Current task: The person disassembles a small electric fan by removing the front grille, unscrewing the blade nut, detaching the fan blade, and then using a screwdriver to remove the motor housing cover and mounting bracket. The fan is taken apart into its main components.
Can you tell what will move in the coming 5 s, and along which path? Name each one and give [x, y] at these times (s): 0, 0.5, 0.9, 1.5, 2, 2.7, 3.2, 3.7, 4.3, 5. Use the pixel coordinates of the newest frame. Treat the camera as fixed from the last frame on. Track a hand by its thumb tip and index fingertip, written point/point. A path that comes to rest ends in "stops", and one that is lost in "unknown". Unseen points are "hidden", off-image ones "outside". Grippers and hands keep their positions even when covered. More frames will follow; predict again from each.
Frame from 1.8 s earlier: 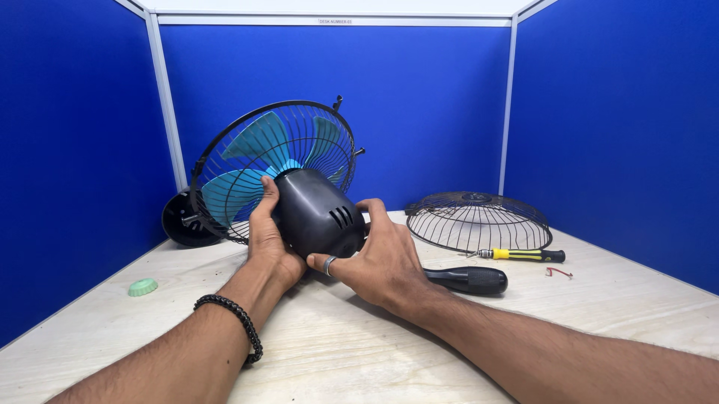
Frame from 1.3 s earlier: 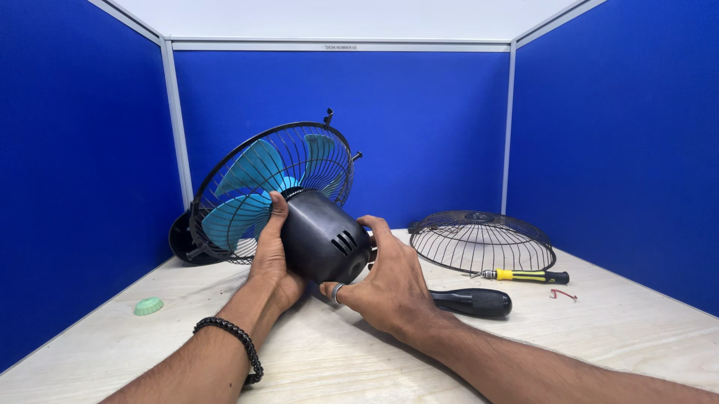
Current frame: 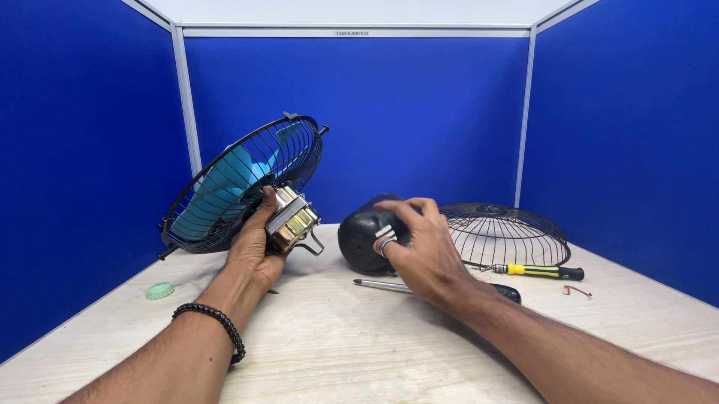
fan head with teal blades, rear grille and motor: [249, 191] [261, 195] [263, 198] [264, 197] [266, 195] [279, 186] [258, 201] [266, 196] stops
black motor housing cover: [371, 237] [360, 229] [347, 214] [359, 229] [365, 262] [379, 218] [368, 222] stops
large black-handled screwdriver: [407, 288] [407, 288] [407, 288] [407, 288] [407, 288] [407, 288] [407, 288] [456, 323] [383, 272] [384, 270]
bent metal mounting bracket: [313, 245] [315, 255] [310, 257] [321, 252] [327, 251] [340, 246] [330, 253] [324, 245] stops
left hand: [268, 191]/[276, 199] [279, 196]/[283, 208] [282, 200]/[277, 205] [281, 197]/[290, 210] [278, 196]/[295, 204] [287, 189]/[310, 198] [265, 200]/[298, 210] [296, 195]/[308, 209] [297, 187]/[309, 205] [293, 186]/[309, 206]
right hand: [380, 250]/[379, 212] [358, 267]/[373, 206] [344, 245]/[353, 192] [360, 201]/[388, 207] [367, 240]/[401, 230] [391, 196]/[412, 222] [379, 236]/[387, 251] [444, 330]/[462, 320] [374, 278]/[380, 281] [380, 277]/[385, 284]

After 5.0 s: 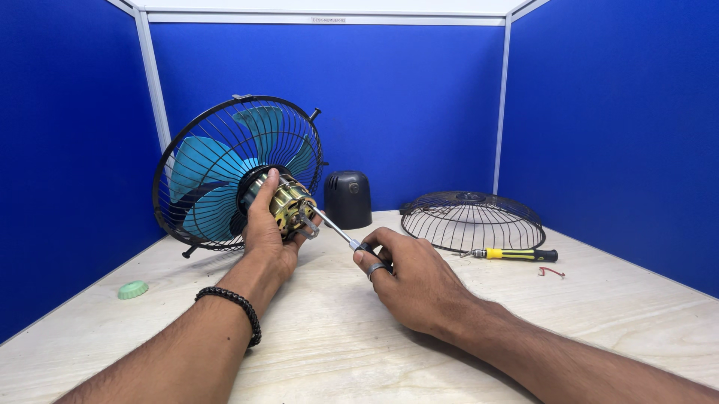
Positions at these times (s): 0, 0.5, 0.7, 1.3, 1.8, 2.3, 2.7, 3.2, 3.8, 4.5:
large black-handled screwdriver: [366, 251] [366, 253] [366, 252] [367, 252] [367, 251] [367, 244] [378, 242] [380, 244] [371, 243] [367, 247]
bent metal mounting bracket: [309, 227] [309, 225] [310, 225] [310, 225] [314, 226] [315, 212] [322, 210] [316, 218] stops
left hand: [272, 171]/[289, 192] [270, 169]/[290, 192] [272, 171]/[290, 193] [271, 172]/[292, 191] [279, 172]/[294, 191] [279, 167]/[294, 183] [288, 165]/[300, 183] [289, 171]/[296, 188] [279, 167]/[293, 184] [277, 168]/[291, 188]
right hand: [362, 258]/[368, 266] [360, 260]/[366, 265] [361, 260]/[367, 266] [361, 262]/[367, 262] [376, 255]/[375, 274] [371, 260]/[376, 266] [390, 263]/[392, 248] [388, 262]/[389, 244] [372, 260]/[379, 245] [371, 254]/[374, 259]

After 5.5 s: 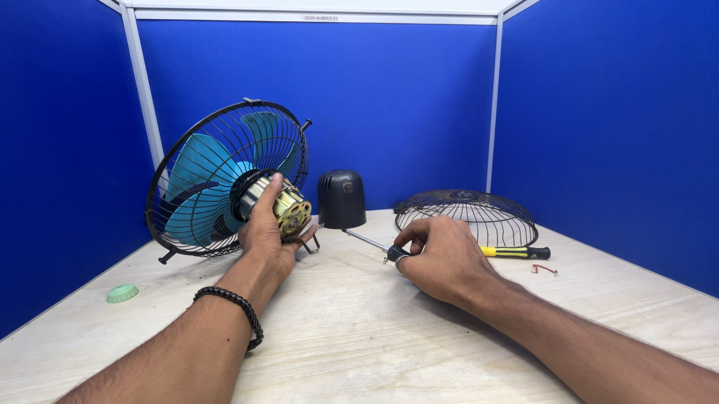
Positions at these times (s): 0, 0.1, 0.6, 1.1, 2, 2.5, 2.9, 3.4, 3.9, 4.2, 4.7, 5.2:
large black-handled screwdriver: [397, 254] [397, 256] [412, 271] [411, 271] [411, 271] [411, 271] [405, 271] [356, 266] [352, 259] stops
bent metal mounting bracket: [310, 244] [307, 248] [306, 252] [304, 252] [307, 254] [306, 255] [309, 251] [310, 234] [315, 225] [316, 226] stops
small metal screw: [343, 231] [341, 236] [335, 268] [337, 268] hidden hidden hidden hidden hidden hidden hidden hidden
left hand: [279, 178]/[286, 199] [281, 181]/[287, 203] [287, 185]/[287, 212] [287, 187]/[287, 209] [283, 186]/[284, 210] [279, 185]/[282, 205] [281, 183]/[286, 203] [266, 168]/[282, 186] [259, 163]/[286, 180] [258, 165]/[285, 179] [260, 164]/[286, 179] [264, 166]/[293, 180]
right hand: [416, 267]/[403, 250] [418, 269]/[403, 250] [432, 283]/[418, 269] [354, 270]/[345, 259] [370, 263]/[373, 265] [399, 268]/[411, 259] [416, 284]/[419, 282] [361, 277]/[370, 279] [355, 270]/[365, 283] [357, 268]/[366, 283] [356, 269]/[363, 277] [361, 250]/[352, 278]

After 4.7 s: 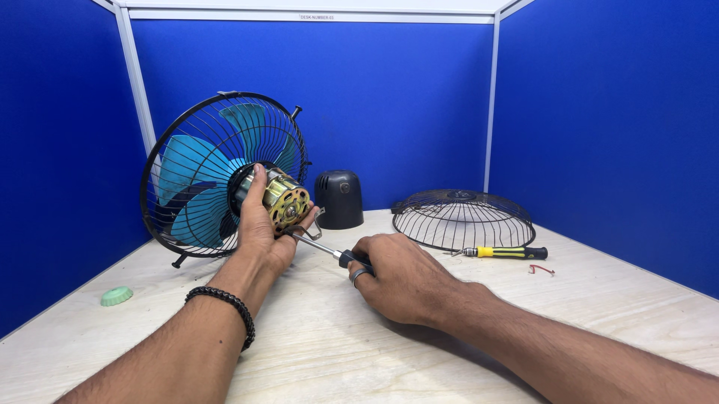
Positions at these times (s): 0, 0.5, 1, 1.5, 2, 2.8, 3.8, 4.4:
large black-handled screwdriver: [349, 259] [350, 263] [351, 259] [351, 260] [355, 255] [352, 255] [353, 259] [358, 240]
right hand: [354, 271]/[362, 279] [359, 252]/[350, 279] [360, 280]/[354, 251] [359, 277]/[361, 261] [372, 278]/[373, 260] [366, 268]/[367, 261] [361, 272]/[375, 273] [330, 239]/[336, 251]

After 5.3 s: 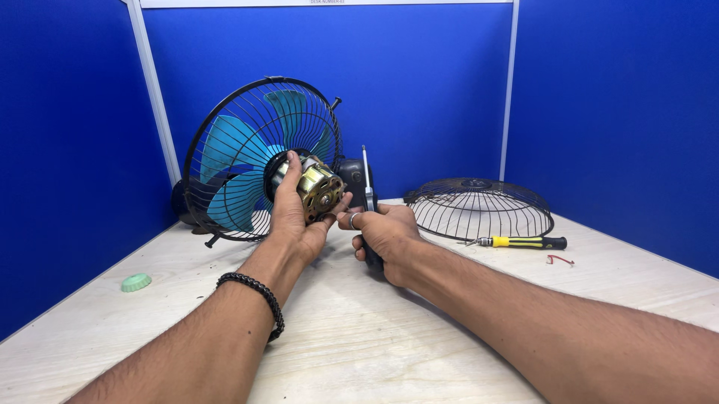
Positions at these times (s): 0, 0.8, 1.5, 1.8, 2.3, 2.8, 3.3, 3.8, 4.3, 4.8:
fan head with teal blades, rear grille and motor: [268, 165] [246, 166] [249, 166] [252, 167] [250, 166] [249, 166] [247, 166] stops
large black-handled screwdriver: [371, 211] [378, 251] [375, 247] [373, 245] [367, 241] stops
bent metal mounting bracket: [335, 218] [332, 202] [333, 206] [334, 207] [331, 207] stops
left hand: [288, 154]/[319, 166] [260, 153]/[294, 165] [261, 155]/[298, 167] [266, 156]/[302, 164] [266, 155]/[300, 163] [263, 155]/[299, 163] [258, 155]/[298, 167] [255, 155]/[299, 171] [255, 156]/[297, 167] [254, 157]/[291, 169]
right hand: [344, 219]/[344, 221] [387, 267]/[391, 271] [386, 264]/[391, 271] [383, 259]/[395, 263] [386, 251]/[398, 268] [384, 246]/[388, 264] [377, 252]/[384, 252] [378, 268]/[378, 246] [372, 258]/[381, 251] [374, 255]/[380, 250]

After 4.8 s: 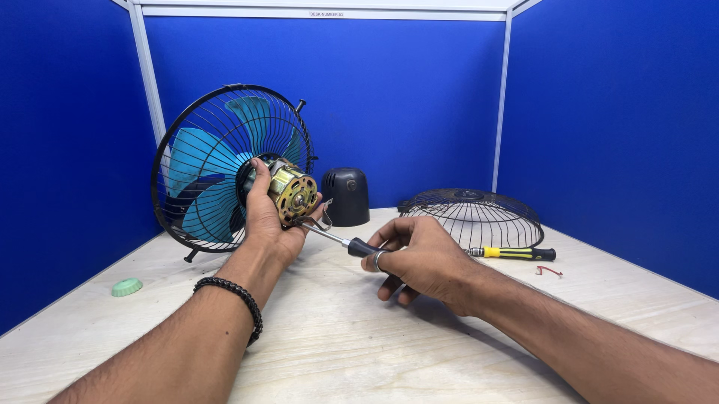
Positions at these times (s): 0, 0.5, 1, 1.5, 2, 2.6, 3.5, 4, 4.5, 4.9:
bent metal mounting bracket: [325, 219] [325, 219] [326, 222] [325, 226] [322, 234] [318, 238] [316, 240] [318, 239] [314, 243] [306, 252]
right hand: [368, 261]/[375, 257] [377, 266]/[376, 258] [380, 264]/[378, 259] [381, 271]/[380, 264] [378, 277]/[373, 256] [377, 278]/[369, 251] [376, 267]/[370, 260] [380, 267]/[373, 266] [372, 268]/[373, 268] [387, 283]/[383, 267]

